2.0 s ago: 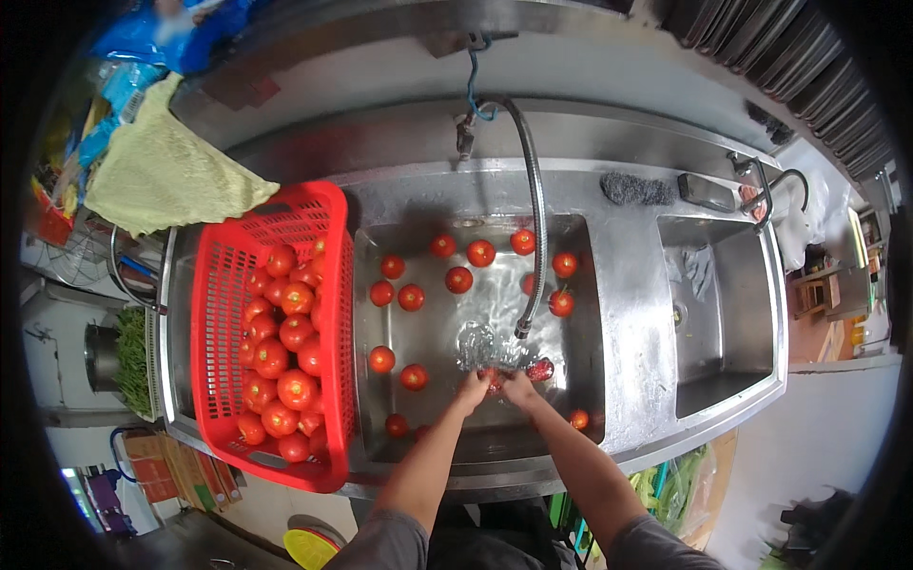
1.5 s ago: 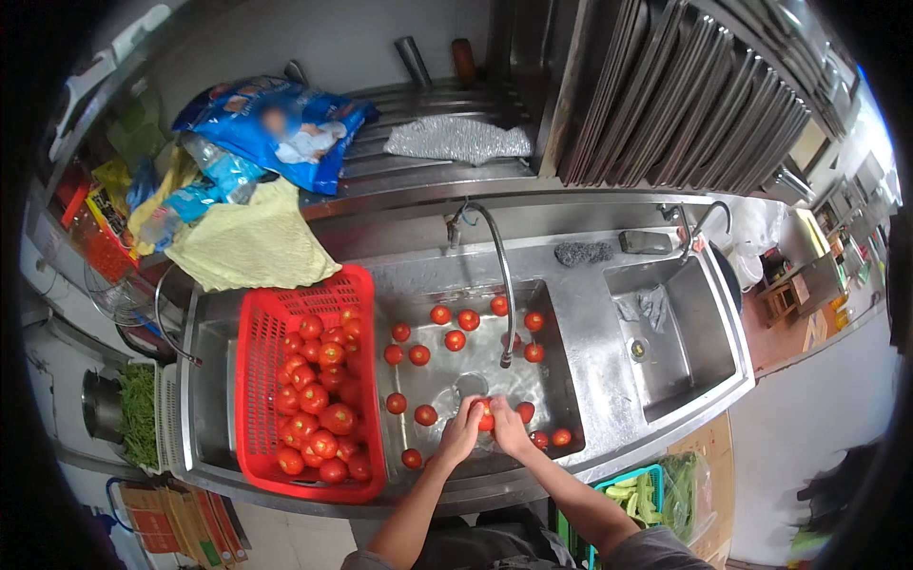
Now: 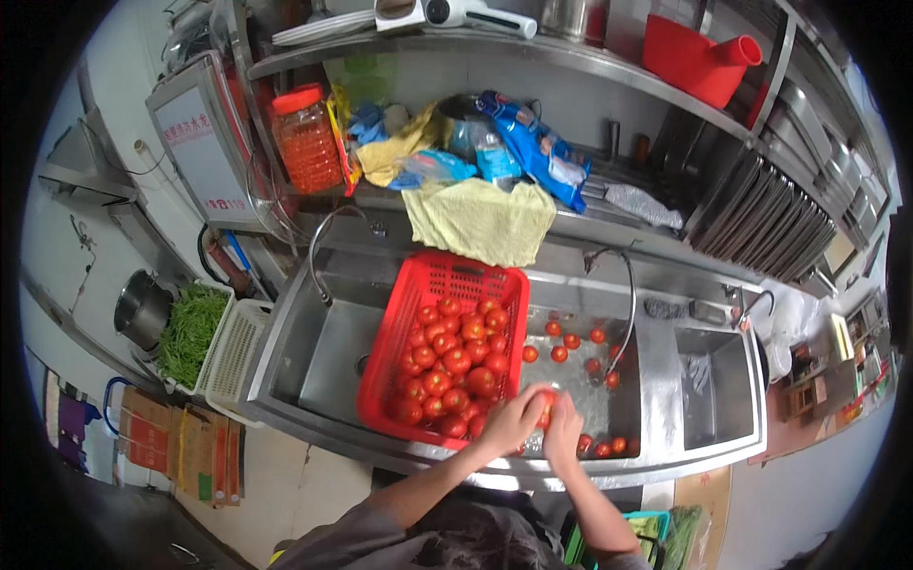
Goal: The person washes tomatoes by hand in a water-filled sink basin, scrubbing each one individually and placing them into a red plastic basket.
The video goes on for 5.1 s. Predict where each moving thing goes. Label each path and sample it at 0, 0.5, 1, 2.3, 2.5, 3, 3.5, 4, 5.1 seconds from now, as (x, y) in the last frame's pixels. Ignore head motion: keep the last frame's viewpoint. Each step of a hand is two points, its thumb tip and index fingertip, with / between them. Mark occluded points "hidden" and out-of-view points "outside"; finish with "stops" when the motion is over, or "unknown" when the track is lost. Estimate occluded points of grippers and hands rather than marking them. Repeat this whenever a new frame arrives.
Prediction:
red tomato: (544, 410) (563, 426) (529, 458) (412, 369) (407, 369) stops
red tomato: (583, 443) (583, 443) (583, 443) (583, 443) (583, 443) (583, 443) (583, 443) (550, 464) (542, 458)
left hand: (543, 397)/(547, 384) (558, 418)/(555, 411) (522, 458)/(511, 449) (407, 382)/(404, 366) (405, 387)/(403, 373) (490, 388)/(496, 383) (547, 418)/(550, 415) (552, 451)/(548, 446) (554, 441)/(553, 442)
right hand: (557, 396)/(552, 394) (577, 419)/(568, 424) (539, 455)/(541, 449) (427, 380)/(426, 362) (427, 384)/(425, 371) (527, 410)/(521, 402) (597, 437)/(592, 431) (574, 451)/(570, 445) (559, 439)/(556, 439)

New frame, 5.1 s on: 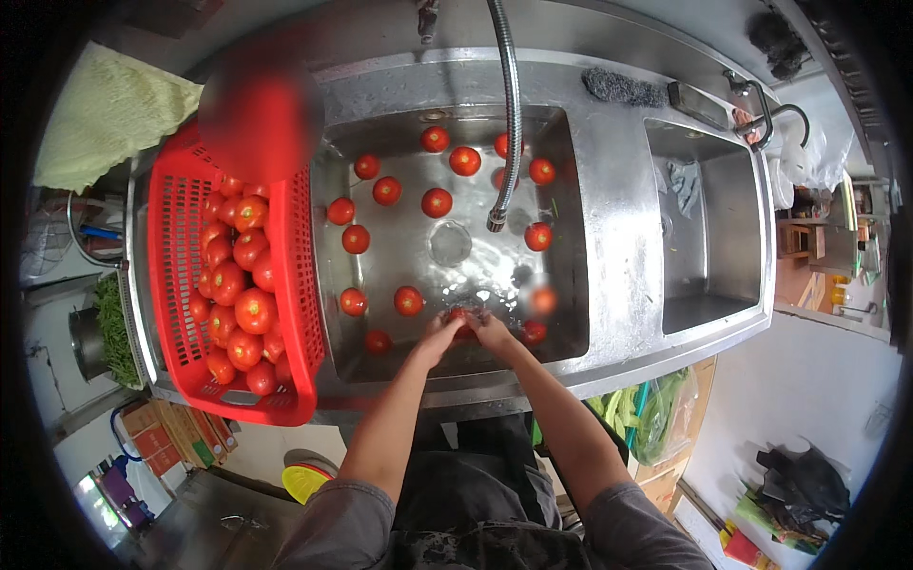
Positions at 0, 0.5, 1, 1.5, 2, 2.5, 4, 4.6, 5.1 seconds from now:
red tomato: (462, 325) (476, 332) (470, 319) (464, 341) (346, 309) (226, 340) hidden hidden hidden
red tomato: (408, 301) (408, 301) (408, 301) (408, 301) (408, 301) (408, 301) (408, 301) (408, 301) (399, 330)
left hand: (460, 316)/(462, 314) (466, 313)/(453, 313) (477, 296)/(456, 272) (456, 328)/(437, 278) (339, 300)/(332, 281) (214, 333)/(227, 320) (304, 318)/(314, 301) (387, 319)/(392, 305) (395, 322)/(390, 323)
right hand: (464, 316)/(465, 310) (480, 317)/(471, 324) (502, 309)/(490, 287) (494, 313)/(478, 291) (372, 299)/(366, 290) (221, 335)/(239, 315) (384, 324)/(375, 312) (497, 323)/(490, 311) (407, 330)/(416, 316)

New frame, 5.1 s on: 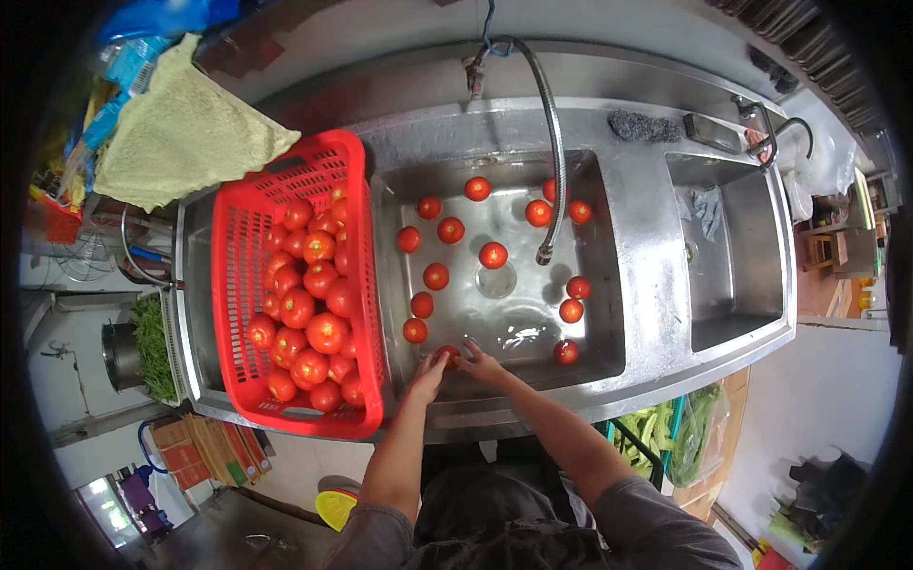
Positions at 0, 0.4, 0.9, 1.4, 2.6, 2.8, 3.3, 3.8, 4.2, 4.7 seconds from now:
red tomato: (448, 358) (478, 370) (507, 331) (522, 269) (342, 363) (260, 378) (288, 298) (296, 262) (294, 257) hidden
left hand: (444, 350)/(437, 352) (476, 341)/(477, 360) (477, 312)/(498, 319) (484, 246)/(507, 248) (367, 325)/(376, 283) (284, 372)/(296, 335) (276, 280)/(292, 270) (297, 245)/(299, 239) (297, 246)/(292, 229) (451, 276)/(455, 264)
right hand: (455, 357)/(463, 344) (478, 344)/(479, 351) (512, 328)/(509, 316) (562, 253)/(525, 233) (417, 306)/(408, 292) (325, 356)/(329, 321) (313, 273)/(330, 261) (312, 251)/(330, 244) (315, 257)/(324, 246) (499, 321)/(492, 312)

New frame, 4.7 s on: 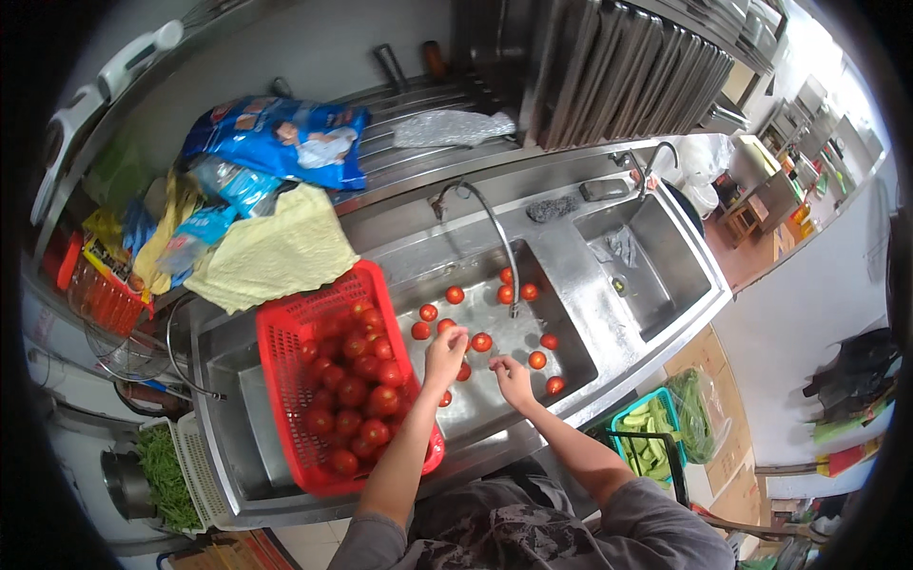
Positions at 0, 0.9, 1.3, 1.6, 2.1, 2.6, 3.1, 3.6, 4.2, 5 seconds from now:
red tomato: (506, 294) (505, 294) (517, 350) (501, 372) (497, 384) (491, 381) (557, 349) (593, 339) (530, 358) (386, 414)
left hand: (464, 336)/(464, 330) (500, 296)/(488, 292) (510, 342)/(501, 346) (492, 369)/(493, 369) (479, 373)/(492, 388) (480, 360)/(477, 368) (551, 336)/(534, 338) (585, 331)/(582, 310) (520, 364)/(505, 353) (376, 412)/(376, 410)
right hand: (500, 363)/(493, 360) (514, 299)/(516, 300) (513, 343)/(515, 341) (501, 369)/(501, 371) (508, 362)/(495, 380) (507, 359)/(491, 373) (586, 331)/(560, 346) (641, 322)/(604, 306) (539, 348)/(520, 353) (392, 412)/(395, 399)

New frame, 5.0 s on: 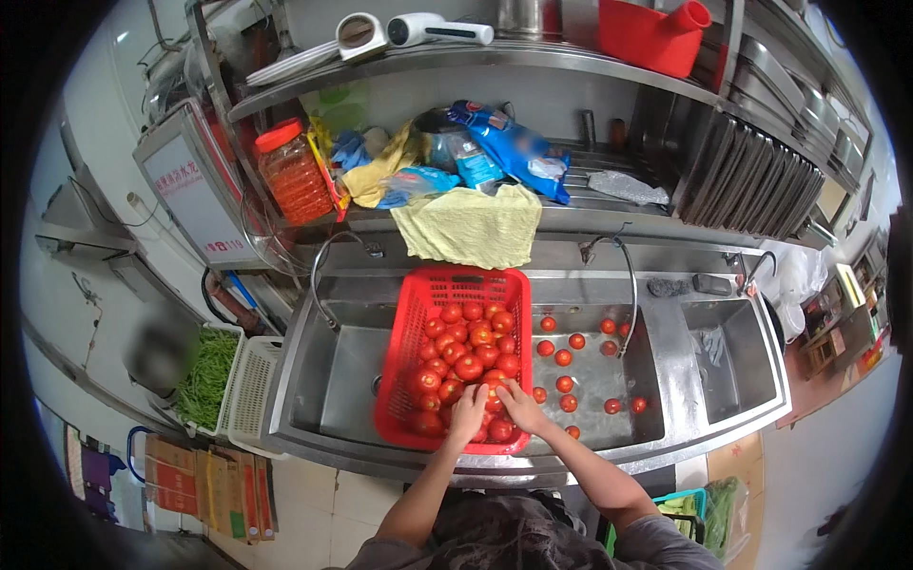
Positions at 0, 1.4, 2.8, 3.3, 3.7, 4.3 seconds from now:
red tomato: hidden (574, 397) (570, 404) (572, 412) (564, 437) (577, 405)
left hand: (483, 387)/(479, 389) (577, 412)/(584, 406) (568, 400)/(557, 404) (571, 413)/(560, 417) (560, 432)/(555, 440) (575, 403)/(573, 400)
right hand: (500, 389)/(502, 384) (595, 417)/(590, 410) (574, 401)/(571, 401) (577, 410)/(576, 404) (570, 431)/(564, 429) (593, 411)/(591, 399)

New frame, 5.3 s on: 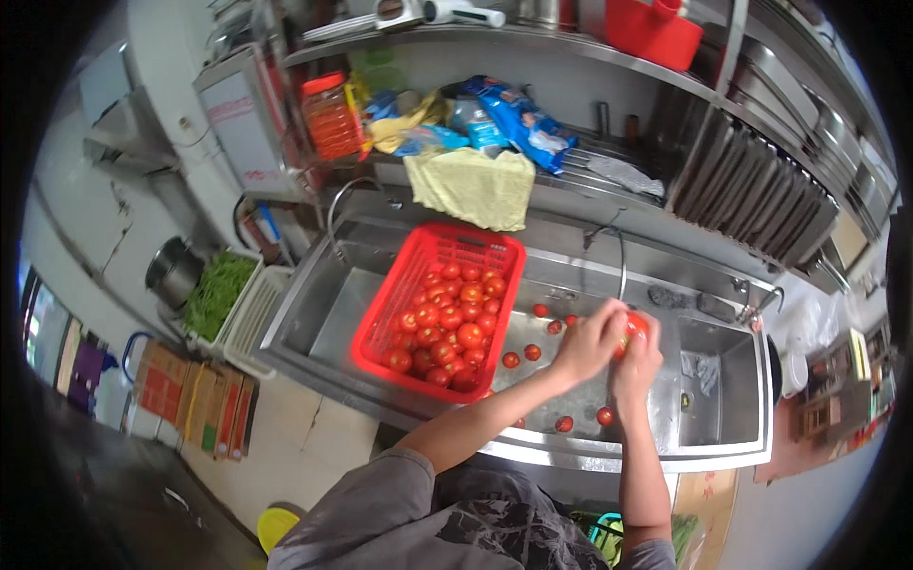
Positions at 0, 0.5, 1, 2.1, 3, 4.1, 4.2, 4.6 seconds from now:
red tomato: (631, 332) (605, 373) (487, 368) (414, 349) hidden hidden hidden hidden
red tomato: hidden hidden hidden (542, 422) (542, 422) (534, 416) (533, 407) (559, 345)
left hand: (616, 313)/(616, 313) (588, 355)/(583, 350) (486, 354)/(483, 353) (408, 344)/(408, 336) (504, 401)/(504, 398) (529, 403)/(523, 412) (534, 394)/(530, 401) (560, 334)/(558, 336)
right hand: (641, 325)/(632, 311) (609, 358)/(588, 355) (504, 358)/(499, 363) (430, 357)/(435, 353) (560, 413)/(557, 410) (536, 406)/(536, 413) (544, 398)/(536, 409) (569, 345)/(564, 346)

